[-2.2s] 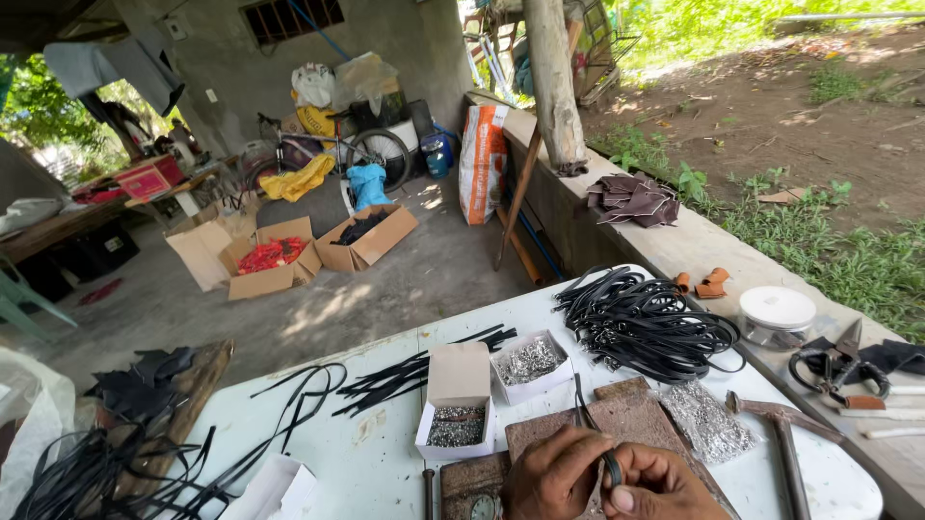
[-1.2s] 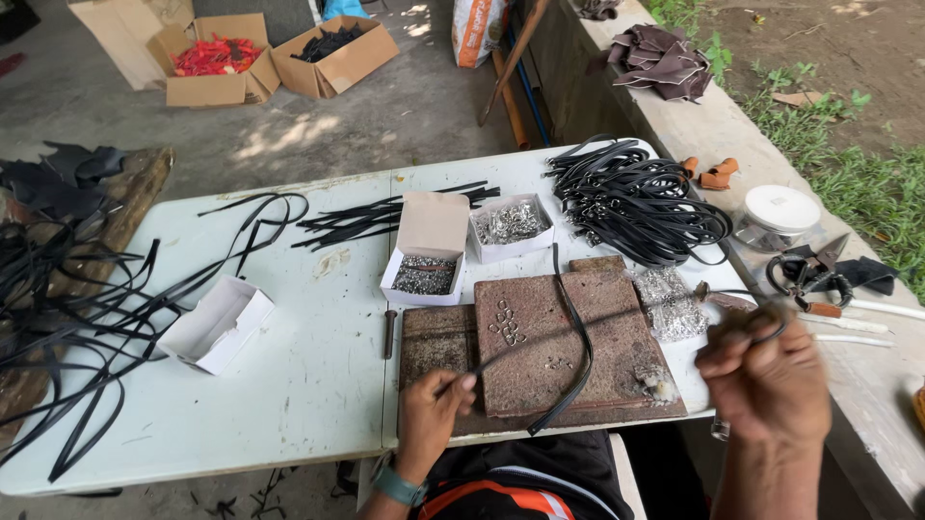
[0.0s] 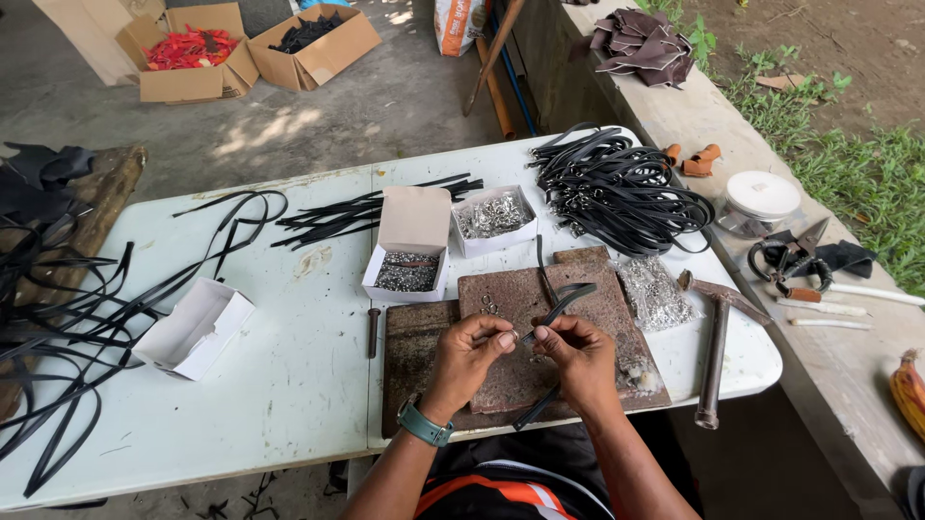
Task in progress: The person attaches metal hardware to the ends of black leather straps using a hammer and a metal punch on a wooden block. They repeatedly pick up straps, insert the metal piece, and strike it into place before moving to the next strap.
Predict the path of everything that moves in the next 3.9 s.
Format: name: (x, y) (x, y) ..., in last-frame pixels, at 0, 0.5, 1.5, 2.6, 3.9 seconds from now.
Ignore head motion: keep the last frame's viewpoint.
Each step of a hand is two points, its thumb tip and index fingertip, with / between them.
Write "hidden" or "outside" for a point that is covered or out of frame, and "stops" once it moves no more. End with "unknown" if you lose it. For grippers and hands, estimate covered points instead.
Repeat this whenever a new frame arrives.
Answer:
black leather strap: (569, 299) (551, 304) (546, 305) (533, 303) (545, 277)
small silver ring clasp: (513, 335) (509, 340) (511, 338) hidden (497, 347)
left hand: (510, 337)/(512, 329) (500, 343)/(505, 332) (503, 342)/(508, 331) (496, 345)/(494, 336) (495, 354)/(494, 341)
right hand: (541, 333)/(543, 328) (533, 329)/(531, 324) (527, 333)/(526, 327) (507, 340)/(507, 333) (511, 356)/(510, 343)

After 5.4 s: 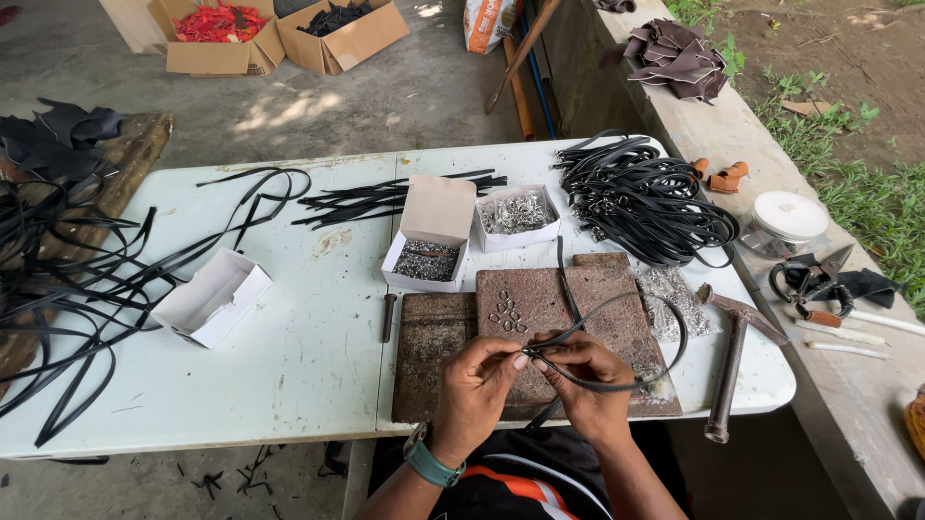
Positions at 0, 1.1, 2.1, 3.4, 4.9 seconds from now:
black leather strap: (636, 384) (574, 342) (486, 356) (509, 350) (467, 365)
left hand: (524, 359)/(522, 351) (496, 373)/(487, 372) (444, 400)/(440, 387) (409, 377)/(412, 371) (418, 375)/(400, 372)
right hand: (537, 368)/(545, 363) (513, 372)/(525, 359) (463, 388)/(466, 368) (428, 375)/(428, 363) (452, 318)/(447, 313)

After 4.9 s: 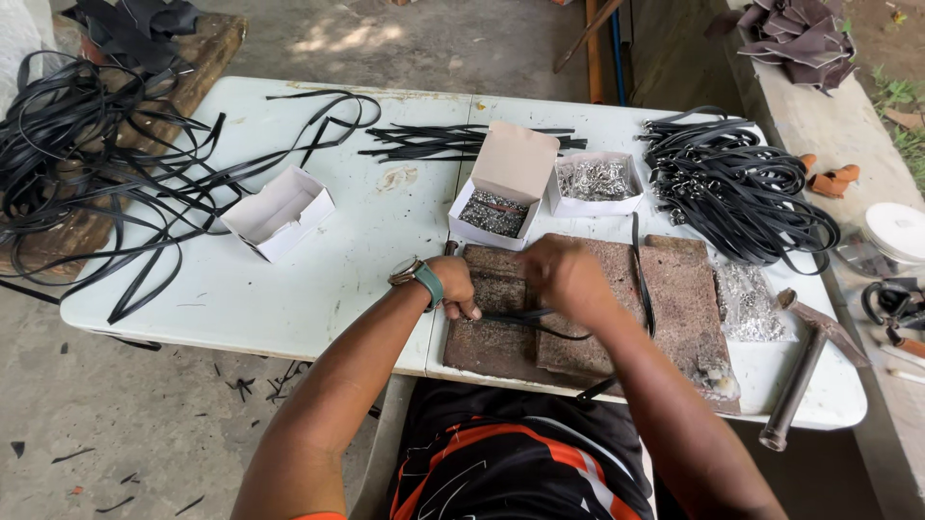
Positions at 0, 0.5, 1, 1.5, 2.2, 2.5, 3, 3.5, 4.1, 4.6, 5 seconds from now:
black leather strap: (523, 318) (537, 318) (545, 317) (506, 310) (575, 306) (577, 306) (584, 307) (521, 316) (512, 312) (571, 304) (571, 302)
metal punch: (449, 250) (449, 250) (449, 250) (449, 250) (449, 250) (449, 250) (449, 250) (449, 250) (449, 250) (457, 244) (465, 273)
left hand: (473, 318)/(456, 311) (489, 313)/(463, 306) (490, 311)/(465, 308) (486, 311)/(462, 306) (472, 311)/(454, 301) (473, 313)/(457, 302) (474, 311)/(466, 307) (474, 314)/(458, 307) (475, 309)/(458, 301) (463, 260)/(445, 260) (476, 281)/(473, 266)
right hand: (524, 268)/(519, 262) (517, 202)/(524, 211) (521, 193)/(521, 196) (503, 298)/(492, 284) (484, 310)/(486, 288) (485, 307)/(482, 287) (482, 306)/(468, 278) (481, 310)/(469, 287) (483, 308)/(475, 290) (513, 334)/(494, 312) (511, 337)/(493, 309)

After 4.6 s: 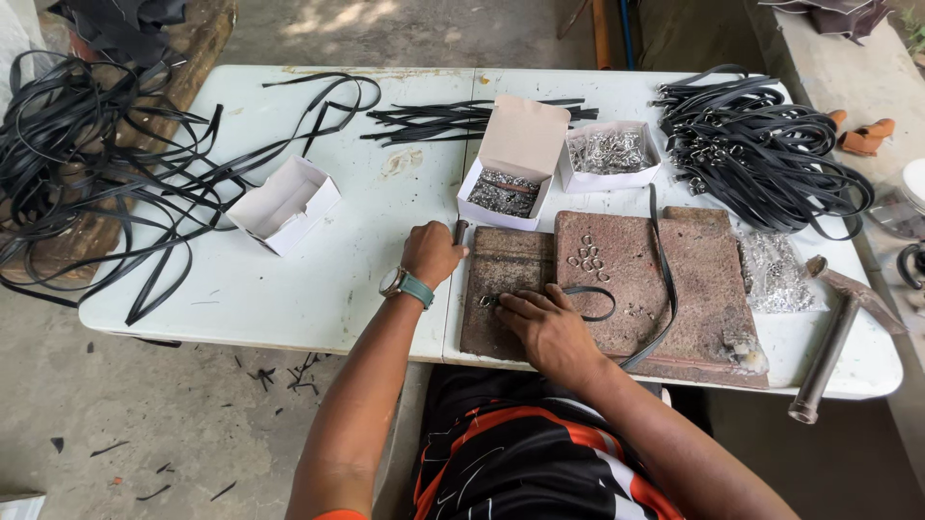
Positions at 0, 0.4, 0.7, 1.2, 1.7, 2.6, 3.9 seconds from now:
black leather strap: (581, 292) (581, 290) (527, 300) (555, 297) (553, 297) (531, 302) (553, 295)
metal hammer: (837, 334) (837, 334) (837, 334) (836, 334) (836, 264) (581, 282) outside
metal punch: (460, 234) (467, 266) (494, 280) (485, 283) (486, 283) (470, 289) (457, 261)
left hand: (466, 251)/(448, 252) (482, 274)/(477, 258) (500, 293)/(497, 272) (492, 294)/(491, 284) (493, 296)/(490, 279) (481, 302)/(478, 284) (492, 306)/(494, 291)
right hand: (523, 326)/(502, 304) (521, 330)/(501, 302) (560, 328)/(552, 295) (812, 350)/(859, 360) (797, 280)/(804, 273) (569, 295)/(578, 266) (630, 322)/(632, 289)

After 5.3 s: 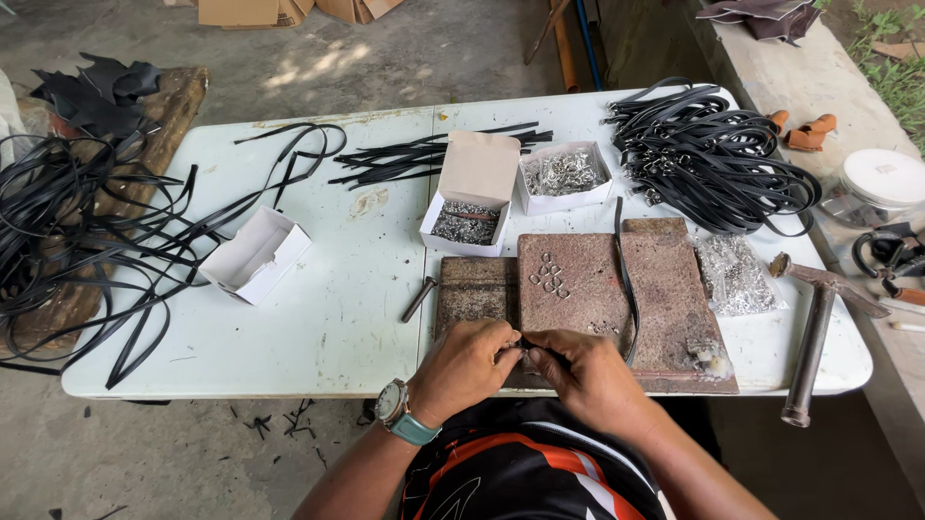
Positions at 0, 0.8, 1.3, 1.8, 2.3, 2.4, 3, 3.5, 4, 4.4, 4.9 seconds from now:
black leather strap: (546, 354) (600, 319) (693, 260) hidden hidden hidden hidden hidden hidden hidden hidden
black leather strap: (630, 289) (630, 289) (630, 289) (630, 289) (689, 259) (650, 273) (576, 285) (578, 285) (584, 276) (567, 266) (571, 261)
small silver ring clasp: (522, 344) (549, 313) (664, 182) hidden hidden hidden hidden hidden hidden hidden hidden
left hand: (520, 352)/(512, 340) (518, 352)/(515, 326) (647, 340)/(633, 280) (600, 369)/(596, 347) (613, 350)/(608, 331) (618, 351)/(607, 325) (580, 327)/(583, 331) (629, 378)/(587, 372) (590, 330)/(581, 334) (583, 305)/(569, 310) (583, 304)/(571, 308)
right hand: (533, 358)/(528, 341) (616, 334)/(607, 328) (690, 235)/(672, 227) (743, 200)/(728, 207) (683, 290)/(694, 295) (643, 287)/(651, 294) (736, 273)/(738, 271) (743, 268)/(741, 267) (738, 274)/(742, 270) (667, 309)/(662, 302) (589, 345)/(594, 343)

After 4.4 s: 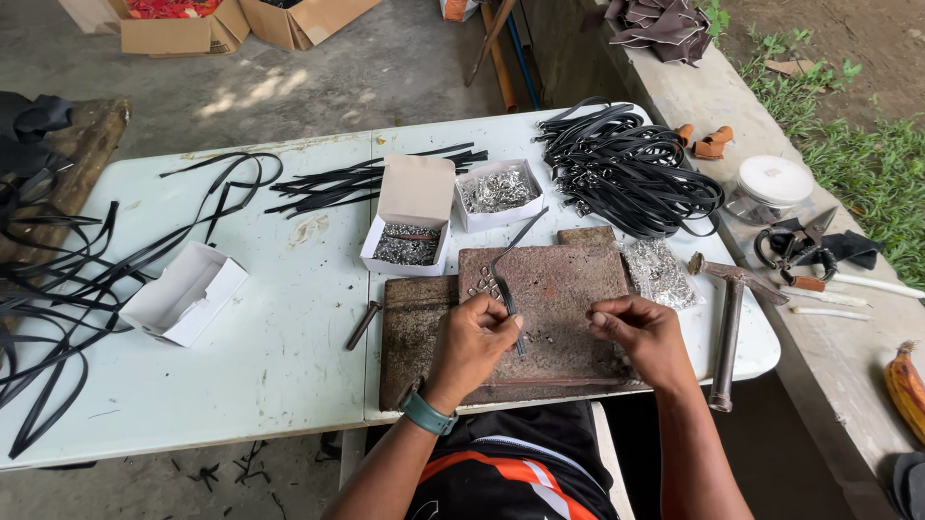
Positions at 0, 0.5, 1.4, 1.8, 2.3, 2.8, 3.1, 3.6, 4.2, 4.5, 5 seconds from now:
black leather strap: (503, 285) (506, 280) (495, 294) (487, 290) (547, 307) (576, 304) (537, 284) (573, 292) (572, 282) (559, 273) (557, 279)
small silver ring clasp: hidden hidden hidden hidden hidden hidden hidden (495, 308) (505, 307) (506, 315) (515, 312)
left hand: (520, 321)/(508, 327) (519, 320)/(509, 325) (513, 341)/(502, 342) (492, 341)/(508, 316) (523, 294)/(538, 283) (447, 285)/(444, 278) (515, 347)/(518, 345) (491, 307)/(495, 304) (505, 315)/(508, 301) (510, 324)/(510, 305) (512, 323)/(510, 303)
right hand: (601, 318)/(596, 312) (530, 360)/(535, 357) (518, 367)/(514, 351) (525, 360)/(522, 353) (595, 365)/(587, 360) (705, 362)/(699, 354) (527, 336)/(520, 331) (544, 323)/(541, 320) (541, 316)/(538, 309) (536, 308)/(533, 304) (542, 304)/(537, 299)

